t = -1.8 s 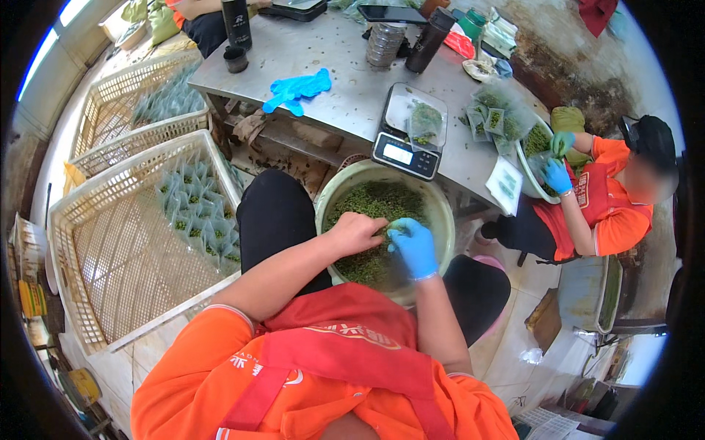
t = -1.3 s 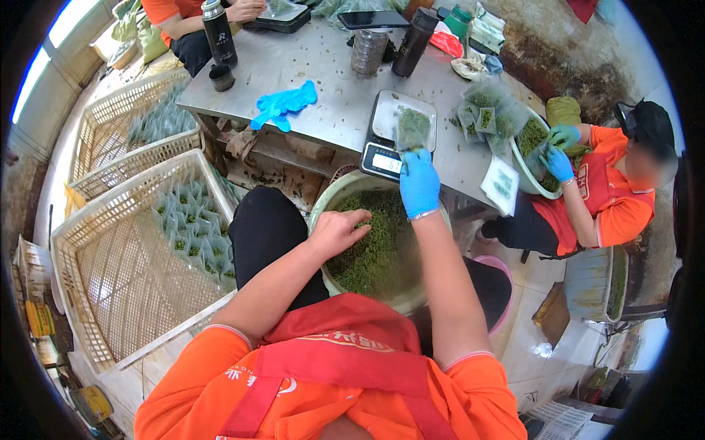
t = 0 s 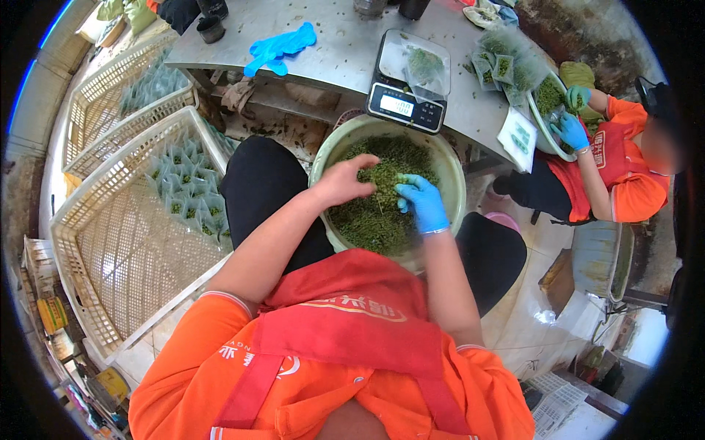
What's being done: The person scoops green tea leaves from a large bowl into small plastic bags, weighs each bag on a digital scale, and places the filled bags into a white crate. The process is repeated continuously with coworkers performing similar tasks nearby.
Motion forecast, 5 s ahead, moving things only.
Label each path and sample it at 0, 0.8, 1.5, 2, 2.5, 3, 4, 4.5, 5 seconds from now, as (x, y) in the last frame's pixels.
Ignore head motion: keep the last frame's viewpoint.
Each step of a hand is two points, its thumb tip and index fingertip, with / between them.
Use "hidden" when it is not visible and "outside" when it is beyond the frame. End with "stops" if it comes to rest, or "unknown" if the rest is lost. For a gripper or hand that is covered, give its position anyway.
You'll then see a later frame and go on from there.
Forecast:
left hand: (373, 186)/(377, 156) (387, 190)/(394, 172) (378, 167)/(379, 173) (383, 171)/(383, 176) (386, 173)/(385, 183) (377, 162)/(383, 172) (377, 163)/(381, 166) (378, 158)/(389, 153) (349, 139)/(354, 138)
right hand: (399, 187)/(398, 180) (411, 171)/(410, 159) (422, 105)/(426, 99) (434, 85)/(469, 69) (396, 183)/(393, 161) (444, 141)/(448, 133) (447, 105)/(463, 94) (392, 178)/(386, 170) (429, 144)/(426, 136)

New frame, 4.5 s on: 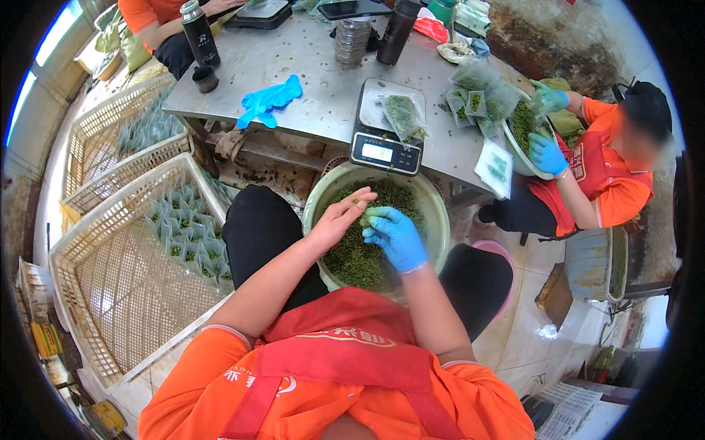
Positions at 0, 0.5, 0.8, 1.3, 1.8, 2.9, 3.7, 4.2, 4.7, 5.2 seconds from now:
left hand: (362, 201)/(373, 196) (336, 185)/(340, 184) (342, 188)/(344, 185) (373, 214)/(377, 208) (367, 213)/(368, 212) (360, 203)/(363, 201) (365, 207)/(366, 205) (367, 210)/(369, 208) (365, 208)/(367, 205) (369, 209)/(370, 202)
right hand: (376, 219)/(371, 212) (409, 184)/(406, 177) (375, 225)/(382, 209) (395, 207)/(392, 202) (418, 188)/(415, 184) (417, 152)/(419, 144) (414, 121)/(422, 117) (416, 144)/(431, 129) (416, 168)/(423, 156) (379, 212)/(380, 210)

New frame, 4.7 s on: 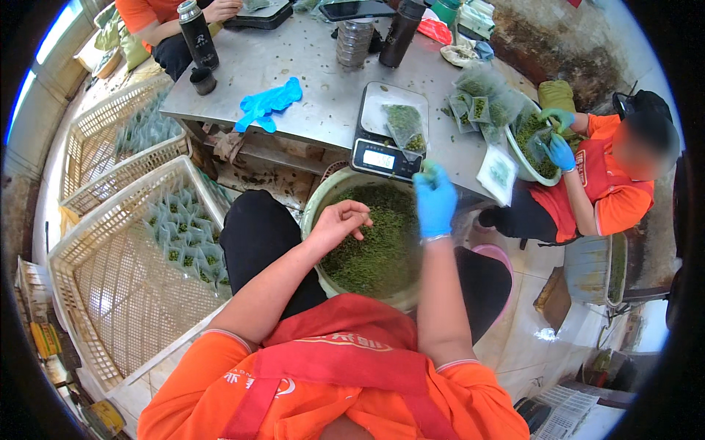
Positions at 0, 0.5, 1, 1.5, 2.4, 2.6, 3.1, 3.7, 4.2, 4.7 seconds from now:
small clear bag of green leaves: (404, 126) (404, 126) (404, 126) (402, 123) (402, 122) (402, 121) (398, 120) (401, 123) (388, 113) (346, 143)
left hand: (365, 214)/(367, 211) (370, 216)/(371, 208) (374, 221)/(375, 203) (386, 155)/(404, 137) (394, 152)/(401, 143) (393, 158)/(408, 147) (396, 153)/(410, 139) (324, 152)/(321, 139) (345, 155)/(336, 134) (343, 163)/(330, 142)
right hand: (417, 175)/(424, 163) (379, 219)/(380, 216) (402, 193)/(407, 174) (406, 152)/(414, 140) (408, 160)/(410, 160) (407, 152)/(409, 153) (408, 173)/(406, 179) (412, 181)/(412, 168) (385, 138)/(384, 130) (350, 161)/(348, 157)

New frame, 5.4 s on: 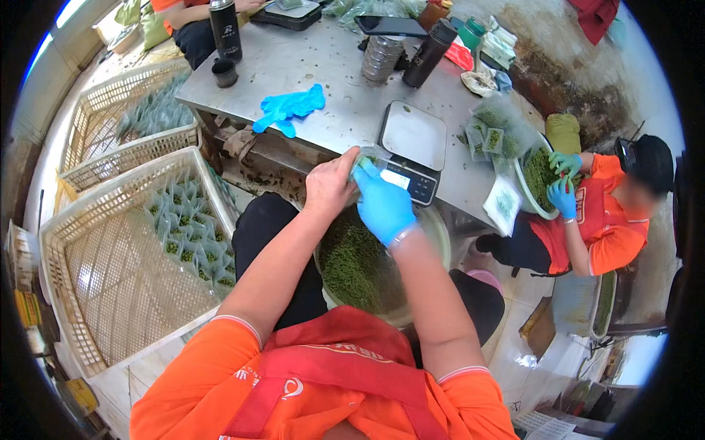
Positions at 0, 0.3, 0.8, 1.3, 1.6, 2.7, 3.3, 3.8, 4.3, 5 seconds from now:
small clear bag of green leaves: (369, 163) (365, 163) (345, 154) (346, 157) (259, 151) (158, 204) hidden hidden hidden hidden
small clear bag of green leaves: hidden hidden (484, 132) (466, 136) (425, 151) stops
left hand: (352, 177)/(357, 146) (349, 182)/(356, 152) (349, 166)/(332, 142) (337, 152)/(331, 144) (245, 157)/(252, 147) (150, 209)/(138, 203) (349, 231)/(353, 221) (360, 202)/(355, 177) unknown
right hand: (364, 192)/(356, 169) (357, 186)/(353, 173) (457, 156)/(465, 138) (461, 155)/(478, 138) (445, 195)/(455, 177) (391, 256)/(393, 244) (387, 254)/(386, 251) (420, 184)/(424, 162) (437, 220)/(444, 218) (428, 234)/(426, 224)

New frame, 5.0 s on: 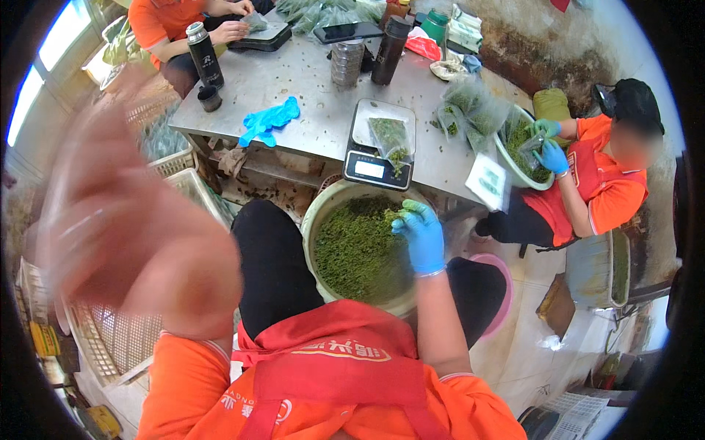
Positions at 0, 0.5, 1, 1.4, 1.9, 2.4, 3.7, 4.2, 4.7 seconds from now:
small clear bag of green leaves: (390, 137) (390, 137) (390, 137) (390, 137) (390, 137) (390, 137) (383, 123) (326, 147) (327, 157)
left hand: (231, 220)/(171, 223) (362, 231)/(367, 224) (357, 238)/(353, 230) (338, 210)/(334, 208) (355, 221)/(355, 222) (344, 223)/(339, 217) (339, 180)/(336, 173) (334, 169)/(320, 150) (332, 176)/(322, 151)
right hand: (407, 215)/(404, 205) (392, 218)/(383, 211) (369, 232)/(368, 228) (375, 242)/(372, 240) (386, 216)/(387, 202) (377, 254)/(372, 249) (380, 152)/(389, 134) (339, 165)/(337, 149) (342, 180)/(336, 162)

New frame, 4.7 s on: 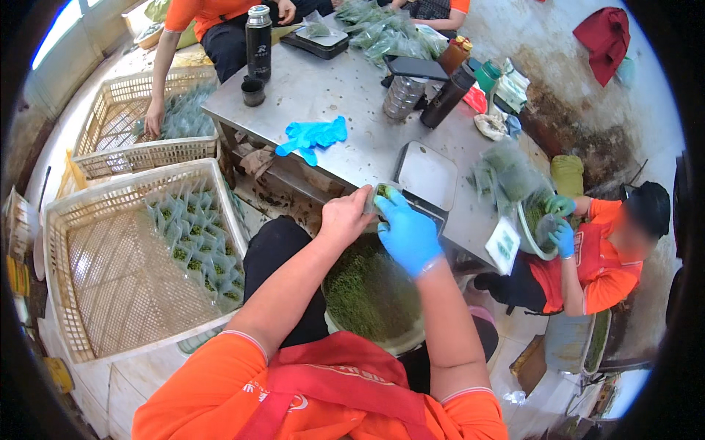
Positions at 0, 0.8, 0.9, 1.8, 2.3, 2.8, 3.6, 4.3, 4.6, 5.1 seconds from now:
small clear bag of green leaves: (381, 200) (374, 191) (373, 187) (184, 208) (167, 241) (164, 228) hidden hidden hidden hidden
left hand: (371, 214)/(368, 186) (368, 207)/(357, 185) (368, 204)/(354, 183) (197, 205)/(186, 189) (178, 239)/(160, 238) (279, 235)/(280, 218) (373, 278)/(367, 273) (372, 279)/(367, 272) (379, 283)/(377, 277) (372, 213)/(367, 202)
right hand: (384, 224)/(383, 204) (443, 208)/(449, 188) (470, 198)/(479, 185) (442, 239)/(444, 225) (396, 287)/(397, 272) (376, 294)/(383, 287) (403, 283)/(400, 272) (433, 244)/(433, 229) (388, 278)/(388, 268) (420, 246)/(432, 228)

